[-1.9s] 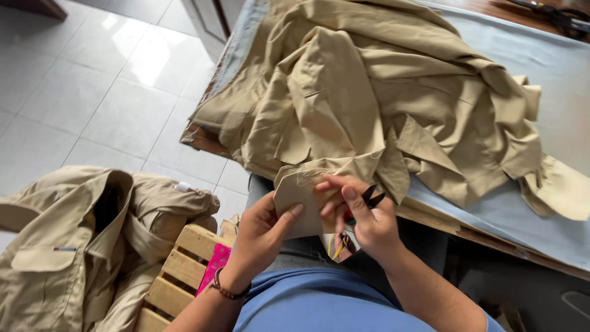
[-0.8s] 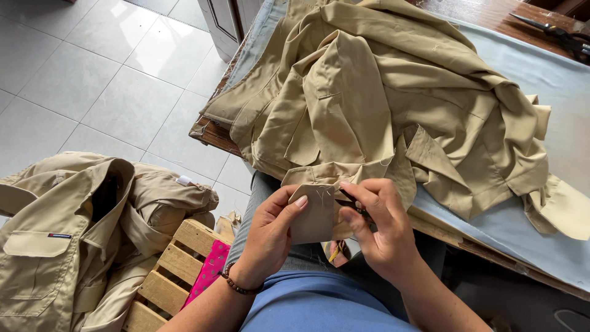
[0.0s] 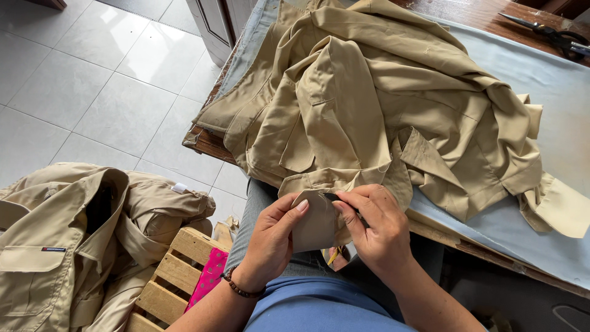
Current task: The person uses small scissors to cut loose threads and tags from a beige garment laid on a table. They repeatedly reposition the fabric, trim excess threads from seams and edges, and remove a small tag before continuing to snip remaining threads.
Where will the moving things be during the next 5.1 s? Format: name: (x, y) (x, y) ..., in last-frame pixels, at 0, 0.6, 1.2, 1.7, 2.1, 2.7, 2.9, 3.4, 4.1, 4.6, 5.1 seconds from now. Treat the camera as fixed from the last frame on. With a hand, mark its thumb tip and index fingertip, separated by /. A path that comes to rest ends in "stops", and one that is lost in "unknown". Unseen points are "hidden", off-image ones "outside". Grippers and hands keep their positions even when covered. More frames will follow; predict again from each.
small black thread snips: (348, 205) (345, 199) (352, 212) (359, 203) (356, 200) (356, 202) (355, 202) (364, 204) (374, 186) (356, 189) (377, 214)
left hand: (306, 204)/(317, 202) (308, 202)/(321, 198) (311, 202)/(317, 207) (304, 195)/(318, 191) (311, 199)/(322, 196) (312, 199)/(324, 201) (312, 199)/(323, 203) (321, 206)/(336, 204) (323, 192)/(329, 187) (329, 191)/(333, 189) (323, 187)/(328, 182)
right hand: (339, 203)/(339, 193) (335, 202)/(337, 186) (321, 223)/(334, 187) (347, 204)/(349, 185) (350, 203)/(355, 190) (349, 203)/(353, 191) (348, 203)/(350, 190) (332, 223)/(348, 186) (370, 191)/(354, 167) (351, 194)/(353, 178) (341, 213)/(356, 209)

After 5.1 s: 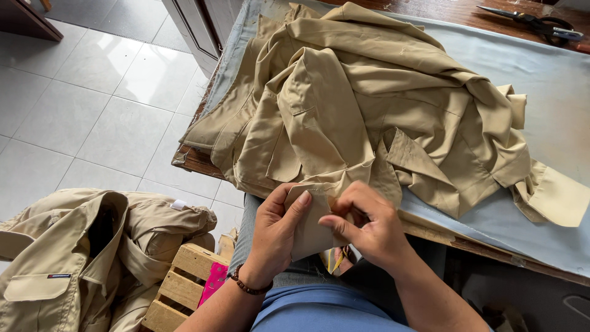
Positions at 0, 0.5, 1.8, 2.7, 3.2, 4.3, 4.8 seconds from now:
small black thread snips: (360, 219) (378, 212) (363, 215) (356, 227) (387, 272) (363, 251) (393, 192)
left hand: (307, 196)/(312, 190) (321, 213)/(320, 203) (326, 208)/(326, 197) (303, 217)/(298, 215) (299, 218)/(296, 213) (310, 229)/(298, 212) (347, 272)/(344, 264)
right hand: (324, 220)/(339, 215) (362, 210)/(355, 202) (356, 215)/(359, 209) (326, 220)/(333, 226) (364, 284)/(371, 286) (332, 261)/(337, 226) (363, 186)/(373, 164)

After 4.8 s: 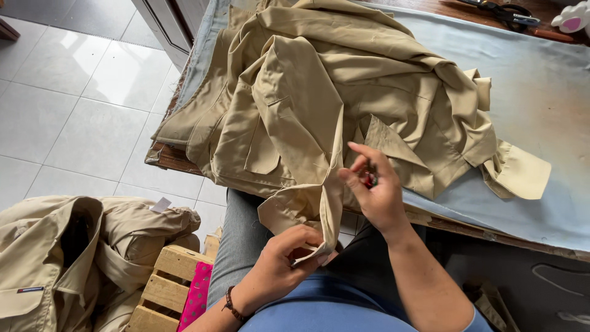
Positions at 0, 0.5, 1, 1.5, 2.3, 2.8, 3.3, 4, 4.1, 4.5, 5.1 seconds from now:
beige long-sleeved shirt: (341, 109) (335, 112) (338, 112) (342, 111) (300, 109) (306, 108) (304, 94) (313, 87) (312, 89) (234, 54) outside
small black thread snips: (369, 179) (421, 160) (340, 197) (352, 193) (429, 70) (302, 108) (249, 43) hidden hidden hidden hidden
left hand: (328, 261)/(325, 253) (325, 289)/(325, 264) (276, 210)/(279, 208) (244, 213)/(251, 212) (174, 156)/(166, 144) (194, 145)/(191, 146) (199, 92)/(201, 109) (229, 79)/(225, 88) (224, 74)/(225, 88) outside outside
right hand: (340, 175)/(349, 152) (393, 148)/(393, 163) (317, 196)/(320, 193) (326, 183)/(331, 185) (412, 65)/(414, 51) (290, 116)/(284, 90) (231, 51)/(227, 44) (276, 14)/(284, 8) (322, 37)/(345, 2) (252, 56)/(265, 41) outside

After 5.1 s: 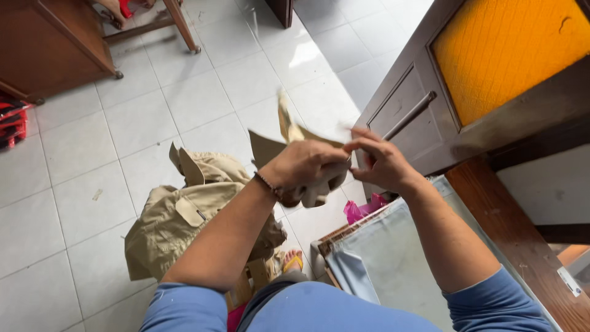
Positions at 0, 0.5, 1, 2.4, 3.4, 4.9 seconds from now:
beige long-sleeved shirt: (304, 171) (311, 180) (310, 167) (481, 260) outside outside
small black thread snips: hidden (353, 147) hidden hidden outside outside
left hand: (337, 168)/(350, 158) (280, 136)/(278, 133) (279, 150)/(288, 148) outside outside (446, 247)/(444, 234)
right hand: (352, 169)/(343, 151) (350, 136)/(351, 136) (339, 158)/(337, 154) (524, 186)/(530, 183) outside outside

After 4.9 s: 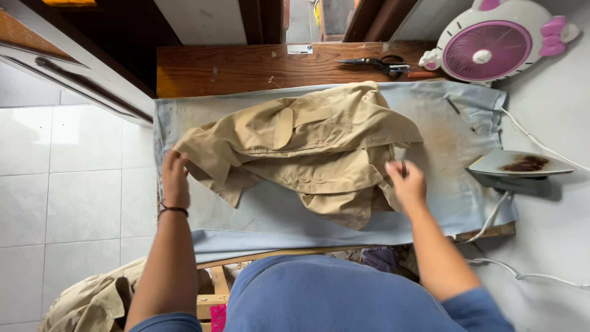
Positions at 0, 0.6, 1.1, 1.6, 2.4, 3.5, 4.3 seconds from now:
beige long-sleeved shirt: (309, 148) (299, 144) (299, 157) (305, 157) (296, 162) (291, 158) (291, 158)
small black thread snips: (403, 170) (440, 202) hidden hidden (328, 159) (316, 149) (281, 192)
left hand: (187, 157)/(181, 148) (182, 167)/(172, 146) (190, 179)/(182, 174) (299, 174)/(303, 160) (219, 210)/(219, 207) (250, 204)/(256, 204) (162, 245)/(159, 244)
right hand: (387, 166)/(392, 168) (433, 197)/(430, 194) (392, 180)/(406, 172) (360, 137)/(367, 126) (319, 160)/(319, 151) (298, 149)/(301, 152) (271, 207)/(266, 203)

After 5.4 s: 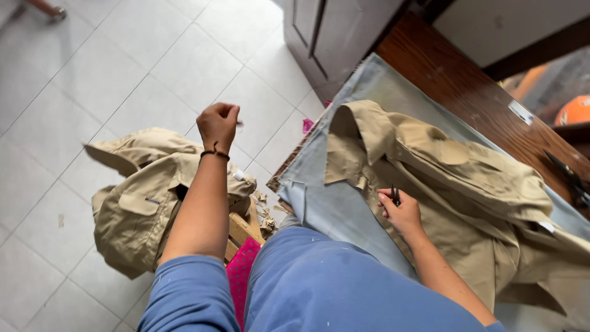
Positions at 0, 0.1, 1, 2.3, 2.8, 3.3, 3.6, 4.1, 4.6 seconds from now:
beige long-sleeved shirt: (447, 198) (447, 198) (459, 201) (455, 204) (452, 198) (453, 197) (452, 202) (447, 200) (438, 200)
small black thread snips: (395, 196) (401, 202) (411, 233) (391, 201) (373, 181) (364, 176) (391, 211) (459, 307) (432, 271)
left hand: (239, 112)/(231, 102) (261, 122)/(260, 116) (349, 146)/(344, 151) (360, 173)/(362, 167) (358, 164)/(352, 166) (358, 161)/(353, 164) (355, 184)/(367, 169) (364, 183)/(374, 179) (368, 228)/(389, 223)
right hand: (380, 195)/(380, 190) (386, 201)/(386, 197) (398, 228)/(403, 219) (384, 203)/(390, 191) (369, 183)/(372, 178) (362, 179)/(365, 175) (379, 213)/(389, 205) (446, 293)/(459, 293) (421, 261)/(425, 262)

